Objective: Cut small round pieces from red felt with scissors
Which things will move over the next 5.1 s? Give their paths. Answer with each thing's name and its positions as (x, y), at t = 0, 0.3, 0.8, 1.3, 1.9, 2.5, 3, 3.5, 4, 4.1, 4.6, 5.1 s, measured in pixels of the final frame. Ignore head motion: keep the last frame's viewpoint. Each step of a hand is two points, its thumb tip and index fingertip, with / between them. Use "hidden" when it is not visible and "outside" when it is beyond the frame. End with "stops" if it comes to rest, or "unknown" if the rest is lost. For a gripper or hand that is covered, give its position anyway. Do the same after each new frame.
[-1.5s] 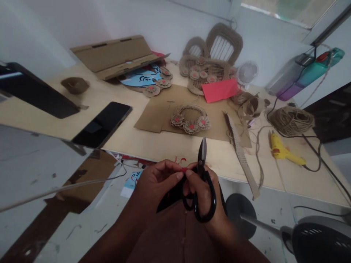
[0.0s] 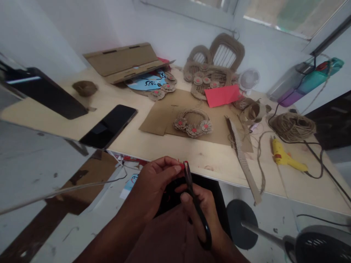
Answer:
black scissors: (192, 196) (194, 196) (194, 196) (194, 196) (205, 188) (201, 175) (203, 176) (204, 186) (199, 198) stops
small red felt piece: (182, 167) (183, 169) (182, 170) (182, 170) (183, 173) (186, 174) (187, 171) (184, 168) (186, 177) stops
left hand: (185, 168)/(179, 169) (184, 169)/(180, 171) (184, 169)/(181, 172) (184, 170)/(180, 172) (186, 173)/(181, 174) (189, 176)/(185, 177) (190, 175)/(186, 176) (185, 170)/(181, 173) (189, 179)/(184, 180) stops
right hand: (180, 193)/(177, 200) (181, 193)/(176, 201) (182, 195)/(178, 208) (181, 198)/(178, 209) (189, 188)/(187, 190) (186, 177)/(187, 179) (188, 169)/(187, 175) (192, 188)/(189, 189) (187, 206)/(183, 206) (186, 203)/(182, 205) (186, 203)/(182, 204) (186, 203)/(184, 206)

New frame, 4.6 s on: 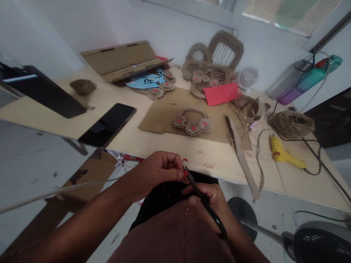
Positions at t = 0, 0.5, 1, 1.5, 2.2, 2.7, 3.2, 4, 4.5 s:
left hand: (188, 176)/(180, 176) (188, 176)/(180, 176) (187, 174)/(181, 173) (189, 168)/(183, 171) (190, 170)/(183, 173) (188, 171)/(182, 174) (188, 170)/(182, 172) (189, 177)/(181, 176) (189, 180)/(182, 178)
right hand: (185, 199)/(182, 201) (185, 200)/(184, 203) (187, 197)/(187, 203) (185, 201)/(182, 197) (187, 193)/(178, 200) (184, 193)/(181, 206) (186, 202)/(183, 200) (187, 202)/(185, 202) (190, 200)/(190, 198)

